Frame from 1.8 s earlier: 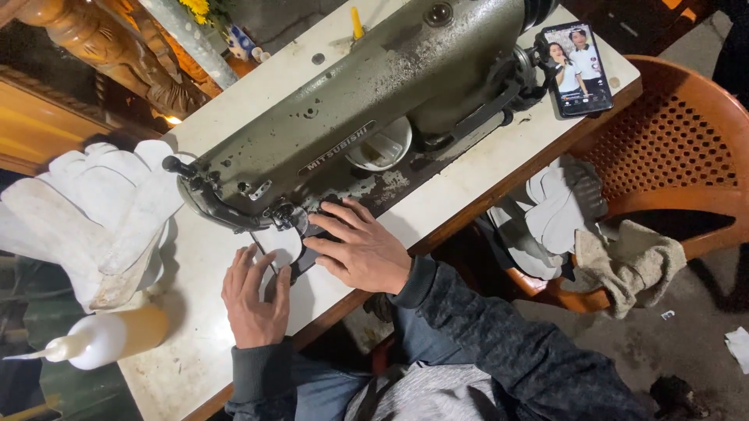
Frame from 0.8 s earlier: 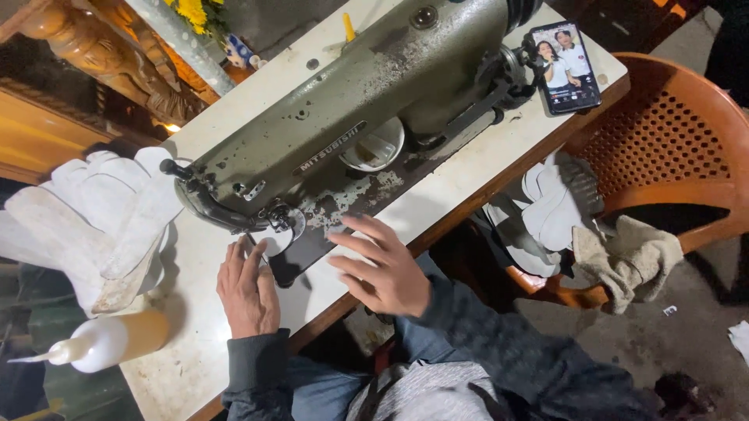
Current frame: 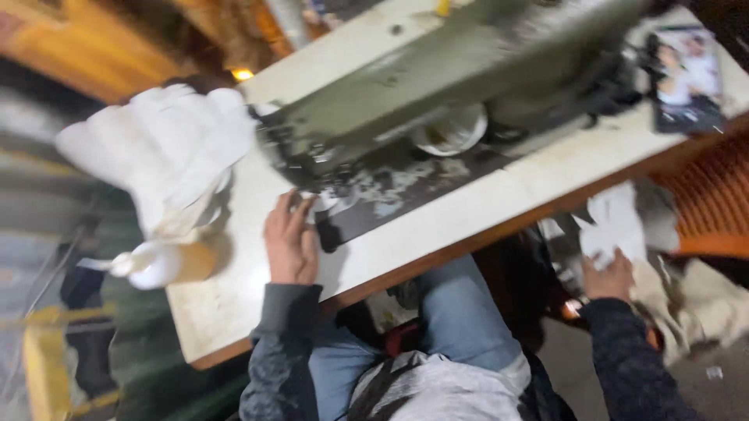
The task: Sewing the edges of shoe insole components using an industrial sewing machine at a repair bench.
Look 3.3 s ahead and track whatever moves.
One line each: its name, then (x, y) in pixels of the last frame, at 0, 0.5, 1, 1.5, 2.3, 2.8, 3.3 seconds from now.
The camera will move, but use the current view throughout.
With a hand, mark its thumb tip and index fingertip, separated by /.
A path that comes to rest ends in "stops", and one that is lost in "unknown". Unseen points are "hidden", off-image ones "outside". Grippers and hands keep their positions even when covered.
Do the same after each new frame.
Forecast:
white shoe insole: (295, 185) (294, 181) (293, 181) (300, 193) (281, 150) stops
white shoe insole: (611, 228) (611, 236) (635, 254) (614, 290) (347, 291) (350, 276) (348, 267)
left hand: (306, 230)/(314, 197) (305, 227)/(307, 196) (306, 217)/(302, 195) (319, 240)/(295, 206) (325, 251)/(336, 237) (326, 249)/(337, 230) (324, 242)/(333, 218)
right hand: (584, 258)/(618, 248) (597, 268)/(601, 259) (656, 261)/(659, 263) (680, 323)/(679, 298) (367, 274)/(351, 256) (370, 244)/(350, 234) (369, 239)/(346, 225)

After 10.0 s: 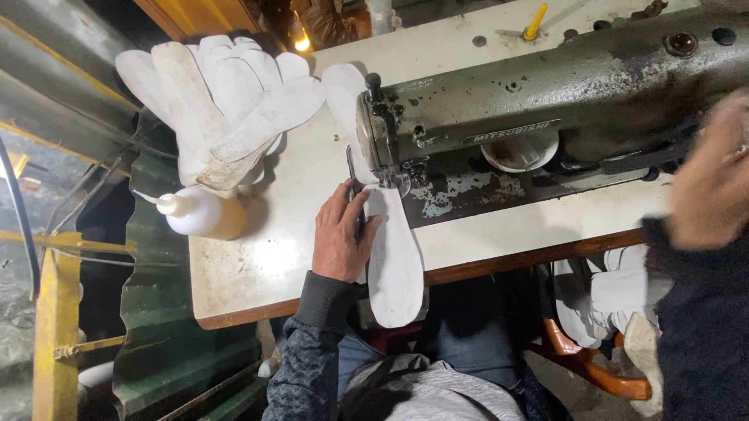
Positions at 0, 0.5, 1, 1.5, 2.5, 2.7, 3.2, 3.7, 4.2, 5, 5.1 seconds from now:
white shoe insole: (349, 119) (349, 119) (349, 119) (314, 118) (255, 109) (234, 98) (247, 105) (251, 123) stops
white shoe insole: (393, 257) (391, 251) (393, 247) (394, 240) (394, 232) (396, 230) (396, 223) (391, 223) (393, 222) (391, 214) (391, 215)
left hand: (377, 218)/(367, 192) (371, 205)/(362, 179) (357, 175)/(350, 171) (280, 132)/(268, 121) (275, 143)/(266, 123) (240, 132)/(233, 117) (272, 140)/(265, 109) (385, 253)/(382, 226) (395, 269)/(386, 231) stops
right hand: (726, 112)/(726, 107) (420, 259)/(410, 237) (417, 258)/(410, 236) (421, 256)/(408, 236) (423, 258)/(411, 237) (424, 256)/(412, 236) (424, 256)/(411, 235) (424, 259)/(411, 237) (419, 249)/(413, 223) (418, 249)/(419, 219) (417, 248)/(419, 219)

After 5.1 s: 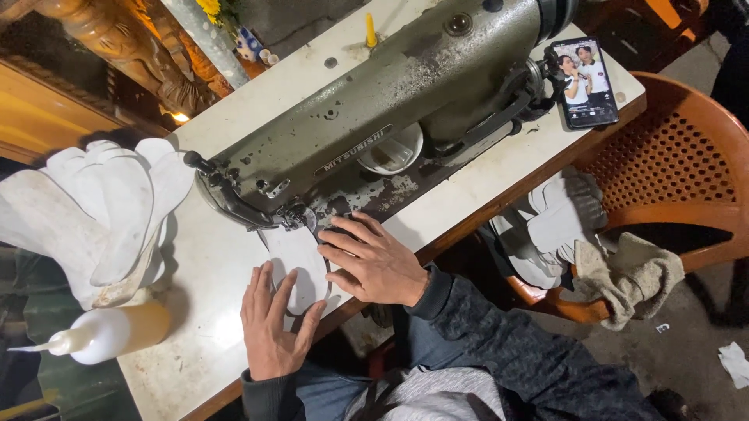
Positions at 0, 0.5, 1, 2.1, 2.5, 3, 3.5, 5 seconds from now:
white shoe insole: (293, 254) (289, 249) (284, 247) (275, 238) (274, 236) (268, 231) (251, 232) (234, 240)
left hand: (322, 305)/(294, 273) (320, 302)/(291, 273) (314, 295)/(290, 272) (302, 280)/(279, 252) (298, 278)/(276, 251) (278, 259)/(268, 231) (278, 256)/(266, 228) (284, 260)/(263, 244)
right hand: (327, 276)/(320, 248) (327, 278)/(317, 245) (323, 279)/(314, 253) (314, 284)/(309, 249) (307, 282)/(305, 246) stops

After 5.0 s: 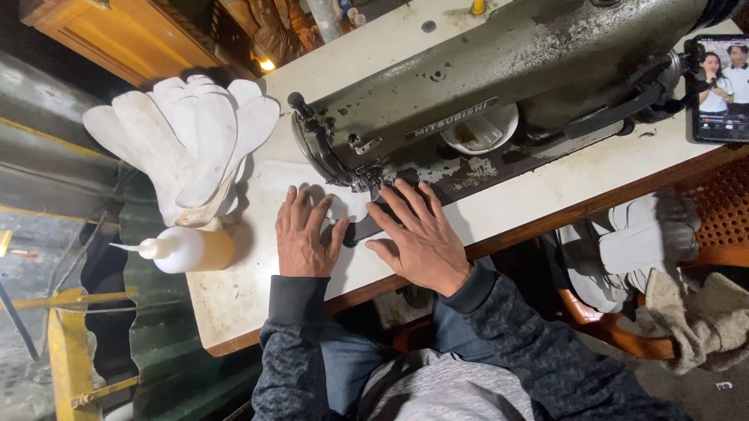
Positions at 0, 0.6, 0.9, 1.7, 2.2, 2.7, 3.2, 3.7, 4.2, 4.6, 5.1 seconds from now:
white shoe insole: (307, 189) (304, 198) (302, 204) (313, 218) (332, 234) (343, 244) (357, 243) (361, 240) (362, 234) (361, 229) (362, 222)
left hand: (347, 219)/(330, 199) (347, 218)/(329, 194) (343, 219)/(322, 198) (340, 222)/(321, 208) (349, 261)/(334, 242) (369, 305)/(351, 280) (388, 319)/(379, 294) (391, 307)/(382, 286) (394, 300)/(382, 279) (392, 293)/(377, 271) (390, 283)/(370, 250)
right hand: (368, 245)/(368, 208) (369, 245)/(368, 208) (369, 246)/(369, 209) (369, 244)/(368, 208) (371, 244)/(370, 211) (374, 239)/(370, 209) (383, 233)/(374, 209) (386, 230)/(377, 210) (388, 230)/(380, 211) (384, 235)/(378, 210) (389, 231)/(378, 209)

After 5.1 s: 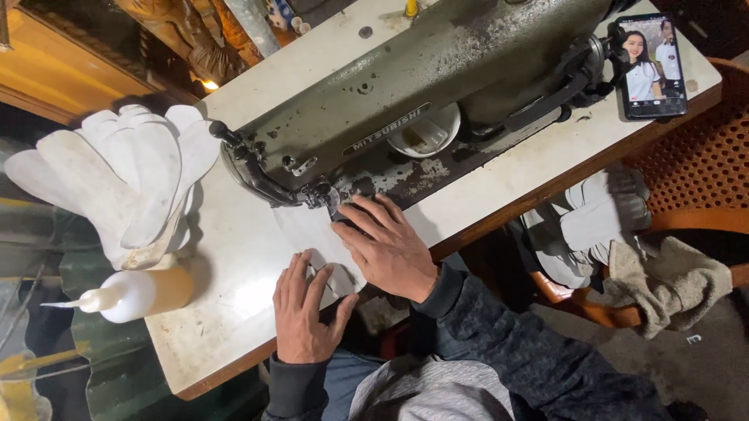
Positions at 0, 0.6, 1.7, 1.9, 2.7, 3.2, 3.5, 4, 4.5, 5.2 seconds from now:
white shoe insole: (318, 240) (317, 238) (309, 228) (309, 226) (302, 218) (302, 215) (299, 213) (295, 209) (291, 206) (285, 206)
left hand: (355, 298)/(331, 268) (328, 274)/(311, 247) (324, 257)/(304, 231) (322, 256)/(303, 229) (311, 244)/(296, 216) (305, 237)/(292, 210) (301, 233)/(290, 207) (298, 228)/(287, 206) (295, 222)/(284, 205) (288, 217)/(277, 198)
right hand: (347, 245)/(333, 224) (346, 244)/(334, 225) (340, 246)/(329, 228) (340, 246)/(329, 228) (338, 245)/(332, 226) (335, 247)/(332, 227) (335, 248)/(332, 228) (334, 250)/(331, 230) (333, 254)/(329, 231) (331, 258)/(326, 227)

